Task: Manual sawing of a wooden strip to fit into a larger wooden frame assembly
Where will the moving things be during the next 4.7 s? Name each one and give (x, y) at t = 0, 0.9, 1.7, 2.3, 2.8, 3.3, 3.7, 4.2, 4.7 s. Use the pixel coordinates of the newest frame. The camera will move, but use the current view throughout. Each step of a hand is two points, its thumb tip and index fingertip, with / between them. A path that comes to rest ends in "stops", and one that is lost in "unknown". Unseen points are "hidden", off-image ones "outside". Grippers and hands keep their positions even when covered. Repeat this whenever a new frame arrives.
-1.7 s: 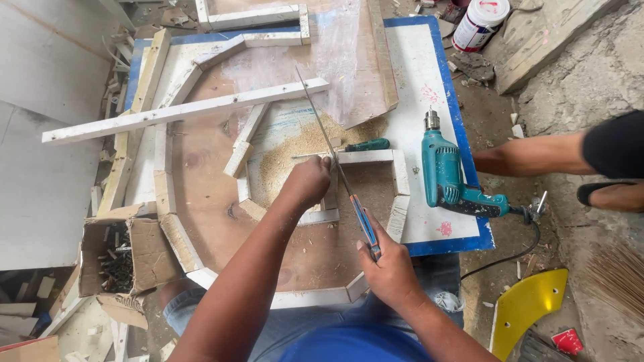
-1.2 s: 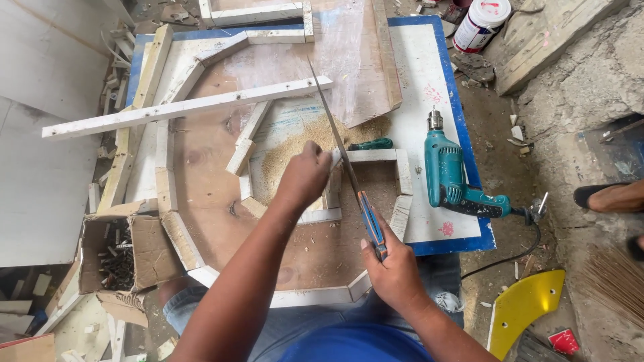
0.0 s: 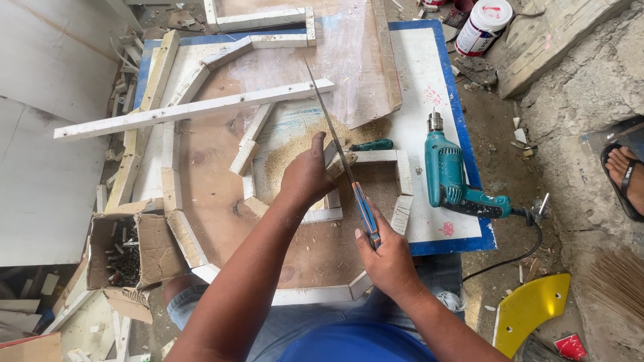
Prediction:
hand saw with blue and orange handle: (347, 169) (357, 177) (365, 175) (381, 209) (392, 229) (391, 231) (356, 159) (370, 186) (363, 169)
short white wooden piece: (333, 157) (342, 158) stops
left hand: (343, 178)/(324, 136) (335, 165)/(334, 167) (342, 166)/(335, 163) (336, 166)/(341, 166) (333, 168)/(340, 166) (342, 164)/(337, 166) (345, 163)/(336, 164) (343, 164)/(339, 162) (338, 167)/(340, 161)
right hand: (359, 232)/(365, 199) (368, 238)/(374, 206) (383, 235)/(385, 204) (406, 269)/(400, 237) (420, 296)/(416, 260) (411, 292)/(405, 256) (377, 219)/(373, 188) (387, 247)/(390, 219) (386, 227)/(386, 203)

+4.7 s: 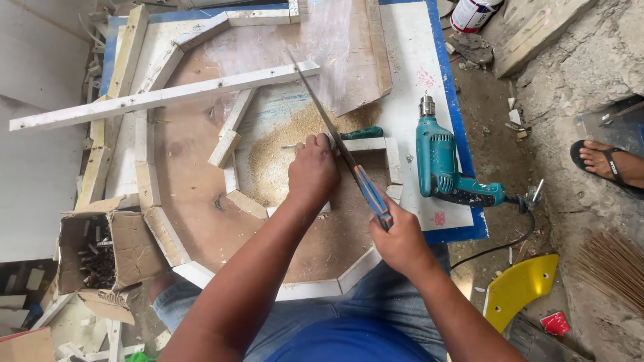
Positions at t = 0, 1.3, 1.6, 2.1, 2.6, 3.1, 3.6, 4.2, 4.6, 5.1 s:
hand saw with blue and orange handle: (349, 159) (364, 195) (373, 213) (381, 225) (389, 241) (356, 188) (365, 194) (364, 196) (384, 232) (380, 227)
right hand: (374, 221)/(374, 195) (392, 260)/(389, 223) (401, 273)/(398, 237) (415, 299)/(414, 263) (422, 310)/(420, 272) (383, 255)/(384, 221) (387, 266)/(392, 228) (386, 266)/(390, 227) (412, 304)/(415, 264) (408, 302)/(412, 261)

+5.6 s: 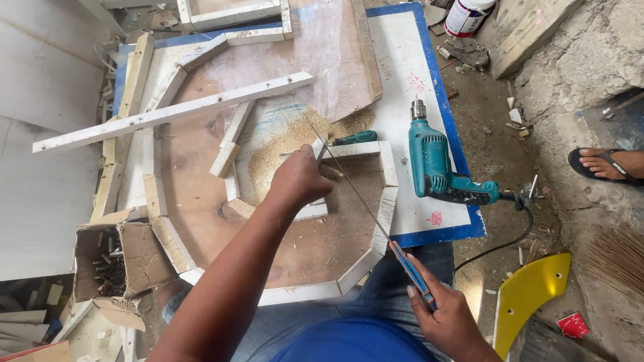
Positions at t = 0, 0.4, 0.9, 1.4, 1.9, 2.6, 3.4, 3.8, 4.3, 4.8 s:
hand saw with blue and orange handle: (377, 223) (380, 211) (386, 212) (387, 221) (383, 229) (344, 161) (353, 178) (331, 139) (346, 158) (356, 184)
short white wooden piece: (318, 150) (311, 143) (320, 147) (332, 146) stops
left hand: (325, 181)/(318, 169) (321, 153)/(305, 161) (338, 168)/(312, 162) (327, 165)/(325, 156) (323, 162)/(325, 154) (326, 159)/(324, 157) (321, 162)/(326, 155) (330, 158)/(325, 154) (329, 159)/(325, 153) (326, 163)/(328, 150)
right hand: (410, 295)/(410, 257) (421, 279)/(419, 241) (428, 285)/(427, 247) (420, 295)/(423, 258) (408, 309)/(417, 268) (369, 227)/(368, 198) (374, 236)/(377, 208) (355, 195)/(353, 168) (365, 217)/(367, 192) (376, 239)/(380, 212)

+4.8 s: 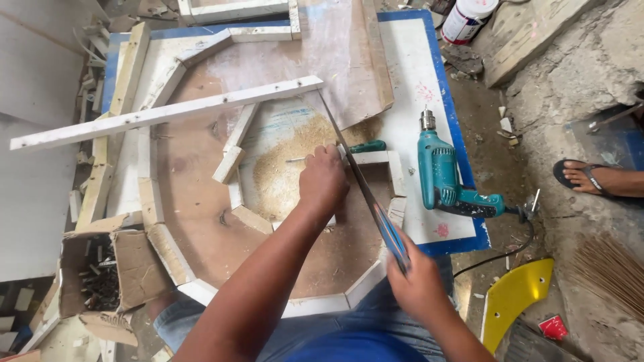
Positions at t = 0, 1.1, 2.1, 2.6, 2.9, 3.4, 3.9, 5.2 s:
hand saw with blue and orange handle: (367, 194) (380, 214) (355, 160) (342, 141) (377, 205) (343, 135) (337, 143) (342, 149)
left hand: (334, 171)/(336, 157) (328, 172)/(335, 154) (334, 169)/(328, 159) (333, 168)/(329, 159) (336, 157)/(333, 162) (336, 167)/(329, 159) (330, 165)/(325, 161) (330, 172)/(329, 163)
right hand: (389, 253)/(391, 224) (401, 270)/(403, 239) (377, 224)/(374, 190) (365, 195)/(360, 167) (400, 264)/(399, 230) (359, 201)/(360, 166) (350, 199)/(356, 167) (365, 217)/(364, 194)

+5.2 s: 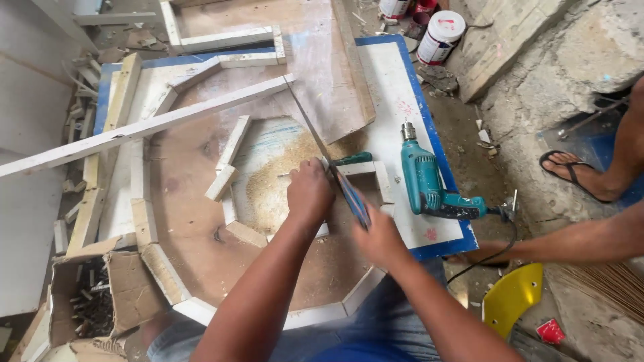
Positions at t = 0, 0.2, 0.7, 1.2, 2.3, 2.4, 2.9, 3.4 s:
hand saw with blue and orange handle: (330, 161) (340, 179) (323, 154) (334, 169) (362, 226) (343, 189) (369, 235) (366, 228)
right hand: (355, 224)/(353, 203) (362, 243)/(356, 210) (345, 210)/(338, 182) (360, 228)/(354, 207) (388, 285)/(387, 255) (367, 245)/(365, 220) (395, 298)/(398, 267) (394, 288)/(391, 260)

